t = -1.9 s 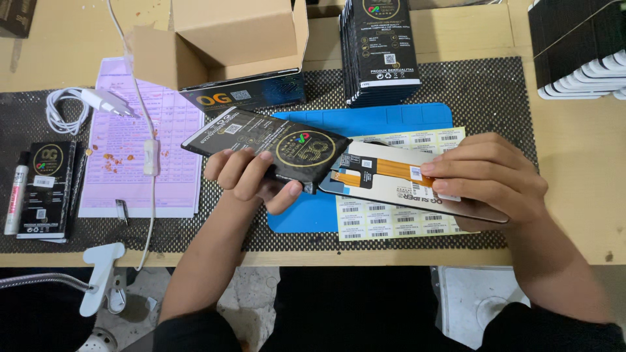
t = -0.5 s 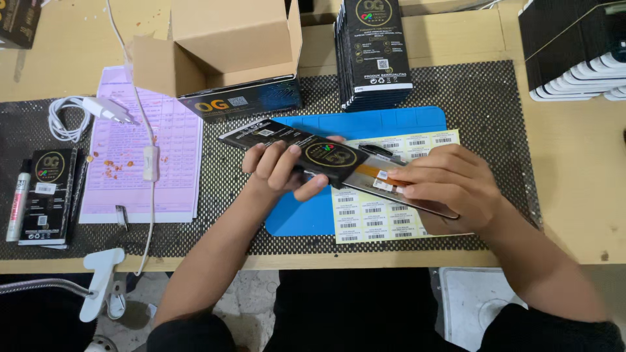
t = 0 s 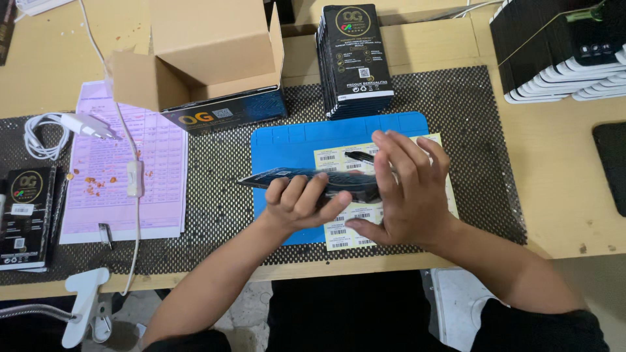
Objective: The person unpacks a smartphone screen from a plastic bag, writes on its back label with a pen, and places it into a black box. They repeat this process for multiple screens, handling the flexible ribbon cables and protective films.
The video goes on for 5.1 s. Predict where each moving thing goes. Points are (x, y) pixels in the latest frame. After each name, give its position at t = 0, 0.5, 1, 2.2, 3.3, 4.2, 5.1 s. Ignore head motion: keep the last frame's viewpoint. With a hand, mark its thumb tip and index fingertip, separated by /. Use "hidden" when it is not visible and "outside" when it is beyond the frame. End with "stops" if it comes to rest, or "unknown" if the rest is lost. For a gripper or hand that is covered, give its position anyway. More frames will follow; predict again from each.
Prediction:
black OG bubble pouch: (313, 182) (322, 175) (198, 90) (223, 97) stops
black OG bubble pouch: (358, 52) (358, 52) (358, 52) (380, 61) (310, 158) (292, 160) (292, 160)
phone screen with orange ribbon cable: hidden hidden hidden hidden (383, 147) (387, 175) (379, 133)
left hand: (334, 192)/(353, 194) (326, 179)/(343, 156) (206, 100)/(221, 78) (321, 156)/(277, 85) (331, 175)/(350, 136) (352, 195)/(368, 174) (360, 214)/(360, 199)
right hand: (348, 224)/(370, 151) (379, 193)/(369, 189) (383, 109)/(386, 73) (398, 133)/(423, 112) (379, 150)/(374, 148) (407, 128)/(397, 136) (391, 196)/(388, 199)

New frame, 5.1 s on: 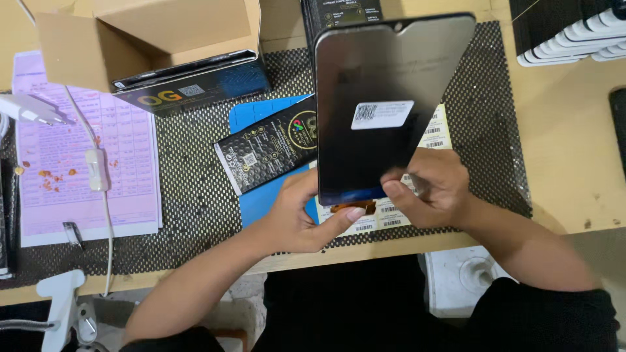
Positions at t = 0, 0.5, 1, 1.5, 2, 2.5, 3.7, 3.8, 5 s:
phone screen with orange ribbon cable: (379, 110) (369, 101) (372, 105) (374, 101) (415, 75) (466, 23) (411, 63) (415, 61) (462, 54)
left hand: (358, 208)/(358, 190) (345, 199)/(358, 201) (342, 201)/(344, 216) (357, 189)/(360, 180) (349, 180)/(360, 174) (360, 197)/(362, 170) (362, 260)/(363, 241) (363, 260)/(362, 242) (365, 256)/(366, 231)
right hand: (393, 184)/(389, 187) (392, 158)/(387, 173) (396, 166)/(390, 177) (383, 165)/(374, 172) (416, 140)/(406, 151) (473, 69)/(468, 97) (421, 108)/(413, 119) (425, 108)/(417, 119) (479, 102)/(465, 131)

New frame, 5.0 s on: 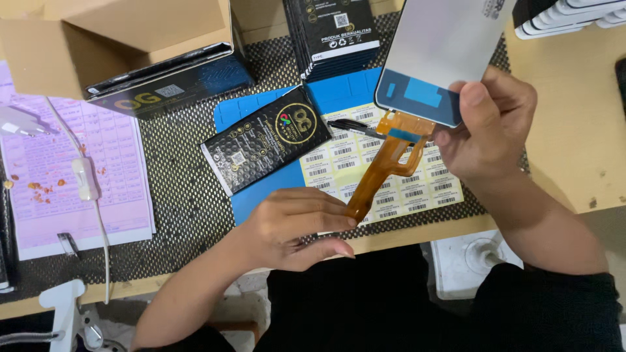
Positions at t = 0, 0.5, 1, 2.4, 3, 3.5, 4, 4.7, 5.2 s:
phone screen with orange ribbon cable: (445, 34) (440, 24) (450, 25) (335, 108) (317, 178) (339, 91) (364, 191) (307, 157) (338, 154)
left hand: (354, 255)/(354, 229) (357, 211)/(354, 207) (342, 195)/(335, 211) (355, 208)/(345, 264) (335, 221)/(333, 205) (332, 248)/(334, 198) (328, 220)/(341, 169) (346, 236)/(335, 217) (324, 246)/(330, 267)
right hand: (467, 85)/(455, 116) (450, 87)/(438, 103) (453, 91)/(434, 104) (372, 179)/(367, 190) (351, 193)/(350, 219) (363, 175)/(346, 173) (377, 189)/(350, 171) (342, 175)/(327, 160) (362, 178)/(376, 193)

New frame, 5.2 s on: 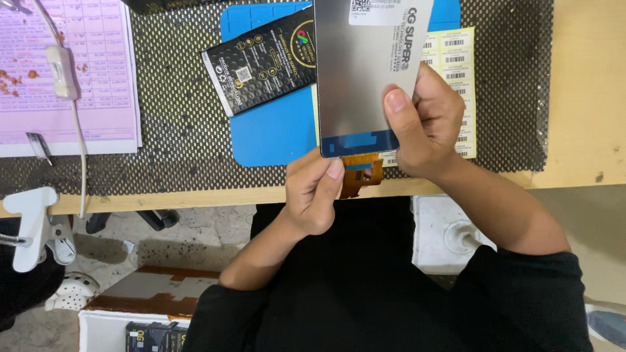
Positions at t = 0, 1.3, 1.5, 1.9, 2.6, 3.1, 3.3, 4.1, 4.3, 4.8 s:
phone screen with orange ribbon cable: (370, 61) (424, 7) (416, 10) (421, 9) (420, 17) (422, 20) (423, 21) (414, 45) (412, 50) (411, 52)
left hand: (337, 166)/(337, 195) (365, 225)/(370, 211) (371, 246)/(374, 227) (368, 241)/(383, 233) (378, 256)/(376, 244) (374, 247)/(382, 246) (373, 250)/(382, 247) (387, 277)/(383, 271) (386, 282)/(384, 274) (386, 276)/(381, 274)
right hand: (393, 92)/(402, 116) (448, 24)/(438, 53) (439, 26)/(427, 51) (442, 25)/(428, 43) (438, 36)/(427, 62) (441, 35)/(434, 60) (444, 35)/(438, 63) (444, 50)/(437, 76) (442, 51)/(441, 84) (442, 51)/(446, 82)

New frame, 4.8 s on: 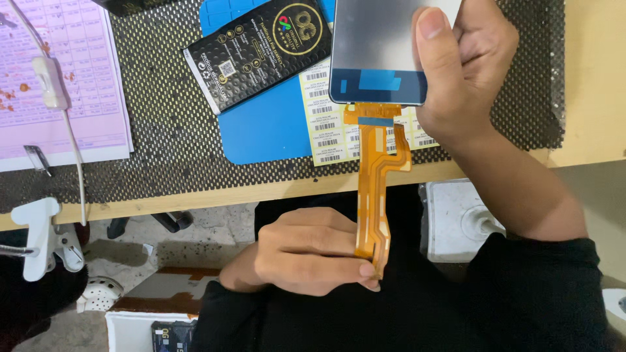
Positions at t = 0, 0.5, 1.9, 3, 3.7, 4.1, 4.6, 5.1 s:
phone screen with orange ribbon cable: (389, 18) (374, 11) (306, 67) (274, 66) (351, 100) (307, 86) (323, 75) (321, 79)
clear printed protective film: hidden hidden hidden (274, 66) (351, 100) (304, 149) (405, 179) (407, 178)
left hand: (378, 271)/(372, 270) (353, 228)/(349, 223) (357, 168)/(331, 226) (239, 149)/(227, 148) (352, 171)/(323, 121) (333, 161)/(314, 133) (339, 165)/(288, 114) (338, 169)/(285, 122)
right hand: (428, 14)/(438, 51) (405, 37)/(389, 44) (355, 87)/(312, 77) (360, 60)/outside (426, 8)/(424, 2) (333, 199)/(328, 192) (489, 163)/(487, 165) (485, 150)/(482, 144)

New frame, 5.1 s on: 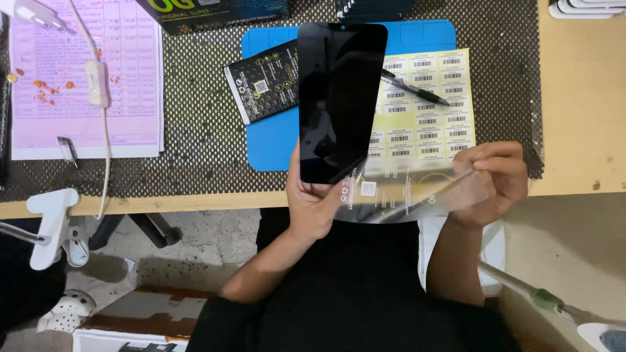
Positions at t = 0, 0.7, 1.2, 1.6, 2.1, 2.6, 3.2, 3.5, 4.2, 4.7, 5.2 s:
phone screen with orange ribbon cable: (339, 103) (339, 102) (339, 107) (332, 106) (329, 102) (315, 96) (386, 141) (386, 166) (381, 145) (385, 130) (386, 117)
clear printed protective film: (411, 194) (403, 189) (398, 190) (396, 189) (395, 197) (314, 231) (401, 135) (397, 145) (389, 155) (385, 130) (386, 117)
left hand: (348, 182)/(303, 137) (347, 174)/(318, 136) (347, 178)/(327, 150) (348, 178)/(326, 150) (347, 175)/(322, 145) (303, 170)/(310, 197) (345, 179)/(354, 135) (340, 163)/(364, 152) (311, 141)/(335, 132) (317, 158)/(339, 147) (327, 167)/(340, 130)
right hand: (480, 172)/(477, 167) (477, 170)/(470, 169) (465, 171)/(461, 169) (463, 168)/(460, 168) (468, 188)/(461, 183) (326, 285)/(328, 281) (478, 116)/(477, 111) (479, 107)/(474, 118) (480, 162)/(483, 157) (511, 114)/(503, 116) (355, 198)/(343, 185)

